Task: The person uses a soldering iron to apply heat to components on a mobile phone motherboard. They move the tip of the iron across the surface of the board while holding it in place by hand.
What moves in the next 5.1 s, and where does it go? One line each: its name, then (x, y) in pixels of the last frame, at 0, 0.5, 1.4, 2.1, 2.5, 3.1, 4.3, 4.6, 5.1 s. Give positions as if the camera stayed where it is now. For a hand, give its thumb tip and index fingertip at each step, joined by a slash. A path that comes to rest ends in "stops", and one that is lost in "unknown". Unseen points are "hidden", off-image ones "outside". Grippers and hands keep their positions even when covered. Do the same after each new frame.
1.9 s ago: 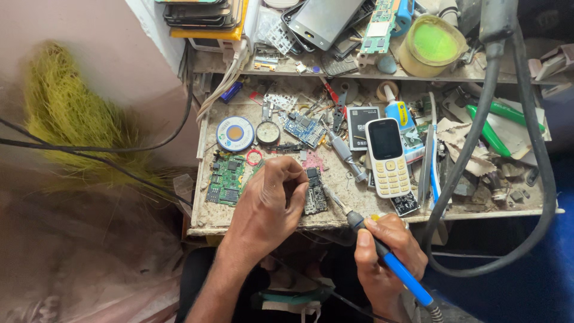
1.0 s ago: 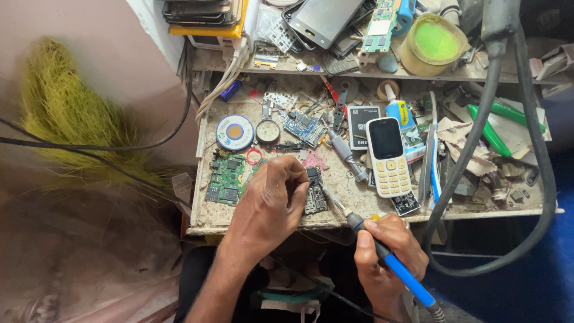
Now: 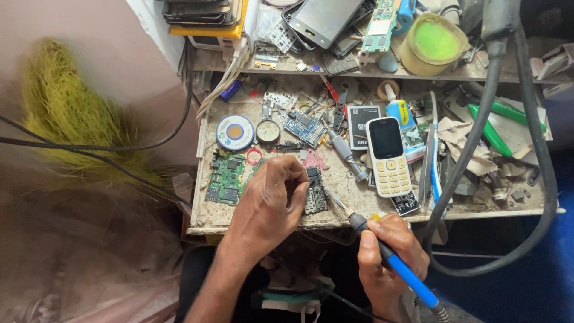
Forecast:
left hand: (307, 183)/(293, 166) (304, 179)/(289, 167) (303, 180)/(288, 165) (304, 179)/(287, 164) (304, 179)/(288, 164) (304, 179)/(288, 164) (303, 178)/(286, 161) (289, 173)/(274, 152) (283, 169)/(282, 152)
right hand: (365, 230)/(374, 224) (365, 229)/(374, 223) (367, 230)/(375, 225) (364, 230)/(373, 225) (364, 229)/(373, 224) (367, 232)/(376, 225) (376, 235)/(384, 224) (375, 234)/(390, 220) (371, 233)/(387, 220)

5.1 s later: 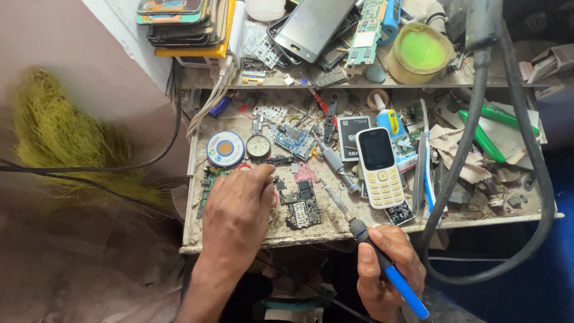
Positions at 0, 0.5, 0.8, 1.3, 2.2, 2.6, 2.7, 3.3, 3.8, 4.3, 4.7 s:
dark phone motherboard with metal shields: (301, 205) (301, 207) (311, 201) (316, 201) (309, 196) stops
left hand: (272, 185)/(269, 168) (274, 211)/(284, 190) (304, 220)/(290, 203) (310, 226)/(292, 184) (307, 226)/(288, 208) (302, 224)/(289, 209) stops
right hand: (363, 246)/(379, 232) (364, 245)/(377, 230) (367, 246)/(378, 232) (373, 247)/(383, 232) (358, 247)/(366, 233) (348, 253)/(353, 237) stops

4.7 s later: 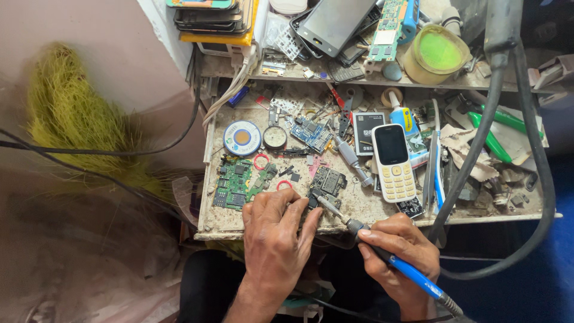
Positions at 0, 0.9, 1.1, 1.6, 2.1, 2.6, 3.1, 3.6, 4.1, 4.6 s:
blue-handled soldering iron: (387, 257) (389, 255) (390, 255) (392, 253) (392, 249) (403, 247) stops
left hand: (318, 214)/(307, 199) (318, 213)/(306, 199) (318, 213)/(306, 199) (318, 213)/(306, 199) (318, 213)/(306, 199) (319, 214)/(306, 200) (278, 210)/(274, 196) (277, 179)/(273, 165) (281, 171)/(276, 168) (314, 210)/(310, 212)
right hand: (361, 245)/(365, 231) (362, 243)/(366, 229) (363, 243)/(367, 229) (364, 241)/(368, 225) (366, 239)/(370, 221) (378, 235)/(384, 219) (377, 235)/(383, 220) (377, 233)/(385, 220) (378, 233)/(386, 218) (379, 233)/(389, 217)

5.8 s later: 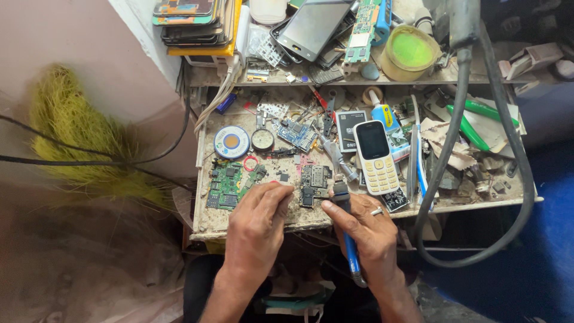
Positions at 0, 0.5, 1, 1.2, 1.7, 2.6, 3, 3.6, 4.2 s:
blue-handled soldering iron: (347, 226) (342, 218) (372, 246) (371, 252) (376, 255) stops
left hand: (289, 200)/(288, 187) (288, 200)/(280, 172) (287, 196)/(272, 167) (287, 201)/(278, 173) (299, 198)/(292, 165) stops
right hand: (335, 218)/(327, 200) (335, 210)/(322, 187) (351, 236)/(365, 213) (355, 239)/(364, 224) (356, 239)/(367, 230) (356, 237)/(361, 232) stops

